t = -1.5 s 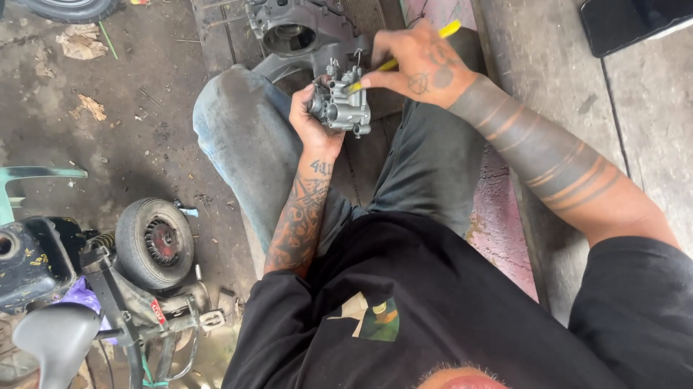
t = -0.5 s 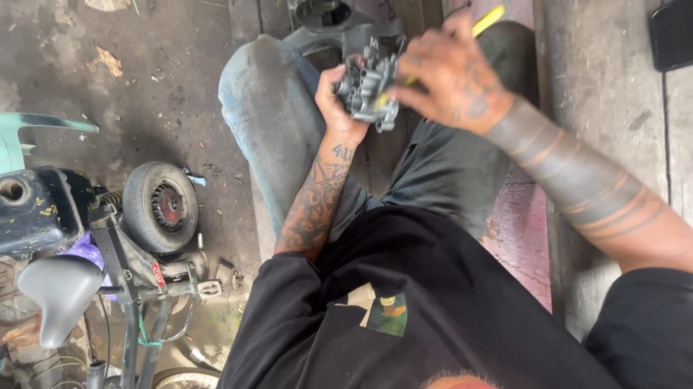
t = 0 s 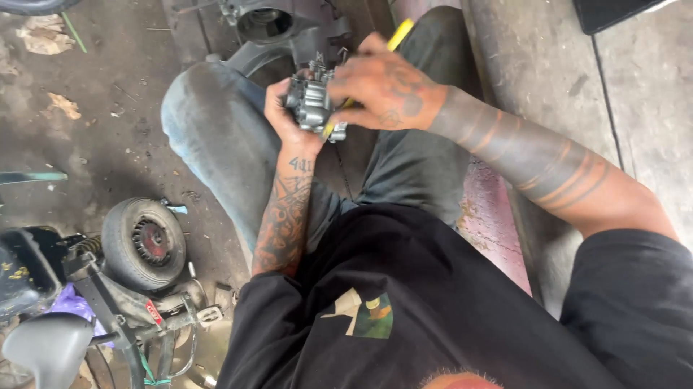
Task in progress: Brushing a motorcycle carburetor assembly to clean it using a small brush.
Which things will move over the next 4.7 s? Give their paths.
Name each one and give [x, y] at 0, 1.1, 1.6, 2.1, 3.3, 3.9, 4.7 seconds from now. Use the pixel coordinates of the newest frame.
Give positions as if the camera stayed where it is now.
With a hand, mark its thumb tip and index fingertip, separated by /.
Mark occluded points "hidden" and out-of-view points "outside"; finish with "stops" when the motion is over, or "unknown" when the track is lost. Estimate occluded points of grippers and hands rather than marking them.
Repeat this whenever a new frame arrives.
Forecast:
silver metal carburetor: [315, 102] [321, 106] [321, 102] [329, 101] [337, 103] [326, 111] [328, 101]
small yellow-handled brush: [364, 82] [352, 78] hidden hidden [371, 37] [359, 73] [358, 41]
left hand: [284, 78]/[307, 72] [291, 82]/[311, 78] [287, 80]/[312, 76] [295, 78]/[314, 76] [309, 79]/[330, 80] [303, 76]/[323, 78] [299, 78]/[318, 76]
right hand: [330, 108]/[345, 90] [337, 91]/[353, 70] unknown

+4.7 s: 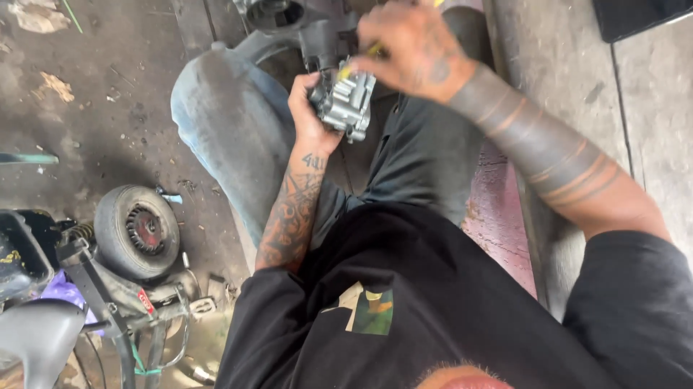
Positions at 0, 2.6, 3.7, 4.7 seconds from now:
silver metal carburetor: [343, 103] [322, 89] [341, 88] [335, 83]
small yellow-handled brush: [381, 45] [399, 38] [392, 58] [395, 43]
left hand: [316, 78]/[335, 77] [284, 78]/[304, 65] [317, 73]/[342, 77] [312, 73]/[342, 73]
right hand: [345, 82]/[368, 70] [358, 82]/[389, 65] [354, 91]/[374, 82] [362, 71]/[381, 59]

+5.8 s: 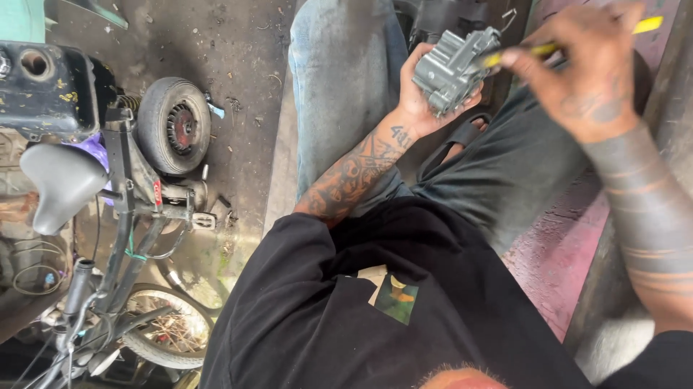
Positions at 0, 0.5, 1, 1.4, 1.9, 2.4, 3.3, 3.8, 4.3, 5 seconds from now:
silver metal carburetor: [454, 69] [442, 67] [441, 70] [446, 74] [445, 74] [449, 73] [449, 72] [463, 91] [468, 89] [458, 93]
small yellow-handled brush: [558, 45] [544, 49] [547, 48] [547, 49] [556, 54] [558, 67] [559, 61] [558, 70] [576, 56] [537, 98]
left hand: [438, 45]/[473, 61] [429, 45]/[466, 59] [430, 46]/[469, 62] [436, 48]/[478, 65] [439, 50]/[454, 69] [439, 48]/[459, 62] [436, 48]/[457, 62] [449, 54]/[465, 63] [453, 54]/[458, 65] [450, 69]/[455, 74]
right hand: [496, 64]/[527, 64] [490, 62]/[520, 62] [485, 62]/[515, 62] [489, 61]/[524, 59] [481, 67]/[519, 72] [478, 83]/[521, 87] [485, 76]/[525, 78] [475, 89]/[512, 85] [494, 65]/[537, 68] [478, 103]/[520, 96]

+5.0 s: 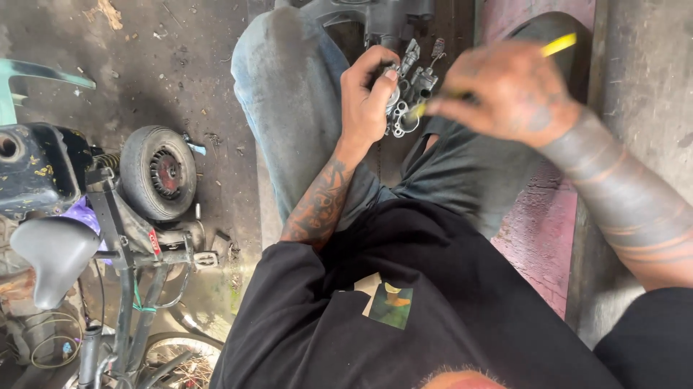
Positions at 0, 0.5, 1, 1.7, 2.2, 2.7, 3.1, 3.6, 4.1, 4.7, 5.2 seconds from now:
silver metal carburetor: [407, 92] [413, 93] [416, 91] [406, 88] [411, 77] [422, 76] [388, 61] [393, 53] [394, 50] [401, 55] [409, 66]
small yellow-handled brush: [485, 80] [488, 49] [501, 29] [467, 62] [441, 87] [482, 32] [467, 60] [474, 49] [478, 49] [483, 28] [497, 38]
left hand: [393, 71]/[400, 74] [393, 76]/[401, 66] [391, 79]/[386, 66] [372, 76]/[370, 69] [382, 113]/[384, 75] [382, 47]/[441, 28] [372, 57]/[369, 43] [398, 69]/[363, 49] [423, 79]/[345, 41] [426, 87]/[351, 35] [431, 103]/[362, 53]
right hand: [430, 96]/[469, 81] [423, 63]/[464, 55] [446, 38]/[484, 32] unknown

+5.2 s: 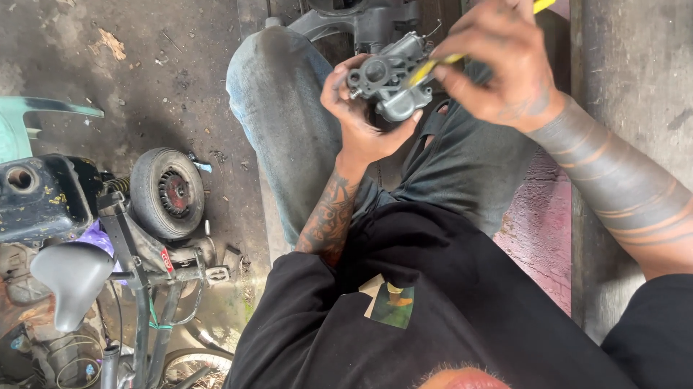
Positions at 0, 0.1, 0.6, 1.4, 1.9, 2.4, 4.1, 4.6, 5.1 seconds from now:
silver metal carburetor: [391, 79] [400, 84] [394, 75] [400, 81] [407, 87] [404, 82] [383, 83] [377, 80] [398, 95]
small yellow-handled brush: [472, 45] [479, 30] [448, 75] [465, 61] [466, 59] [478, 50] hidden [456, 57] [450, 75]
left hand: [416, 112]/[344, 71] [423, 111]/[358, 78] [415, 100]/[369, 86] [412, 108]/[396, 115] [419, 109]/[402, 117] [417, 106]/[388, 109] [403, 112]/[339, 80] [406, 105]/[335, 78] [425, 113]/[371, 95]
right hand: [443, 54]/[443, 44] [441, 47]/[441, 39] [421, 72]/[419, 64] [426, 67]/[424, 54] [425, 68]/[423, 59] [433, 61]/[430, 55] unknown

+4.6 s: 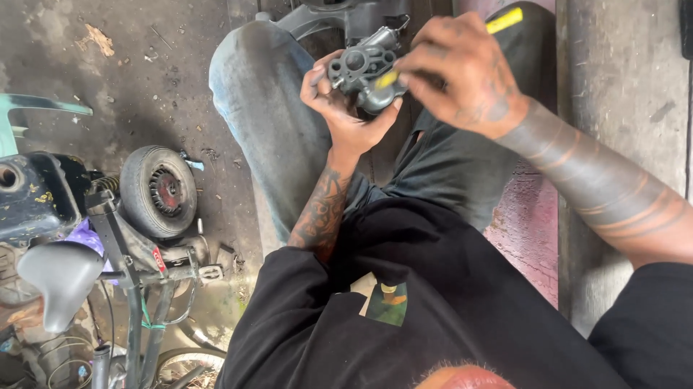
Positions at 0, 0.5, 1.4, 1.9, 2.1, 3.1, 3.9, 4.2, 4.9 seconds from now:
silver metal carburetor: [366, 73] [387, 89] [374, 83] [381, 81] [386, 82] [383, 87] [384, 85] stops
small yellow-handled brush: [444, 51] [438, 68] [446, 71] [461, 30] [462, 36] [457, 55] [444, 63] [444, 63] [421, 10]
left hand: [395, 99]/[323, 72] [414, 108]/[360, 88] [396, 108]/[324, 70] [397, 108]/[334, 81] [402, 110]/[342, 82] [396, 117]/[336, 68] [401, 114]/[341, 64] [402, 112]/[341, 65] [402, 110]/[339, 72]
right hand: [399, 80]/[403, 73] [403, 72]/[397, 64] [411, 79]/[408, 66] [413, 62]/[415, 50] [412, 66]/[414, 52] [418, 71]/[413, 59] [417, 66]/[403, 53] [418, 66]/[401, 55] [431, 23]/[423, 13]

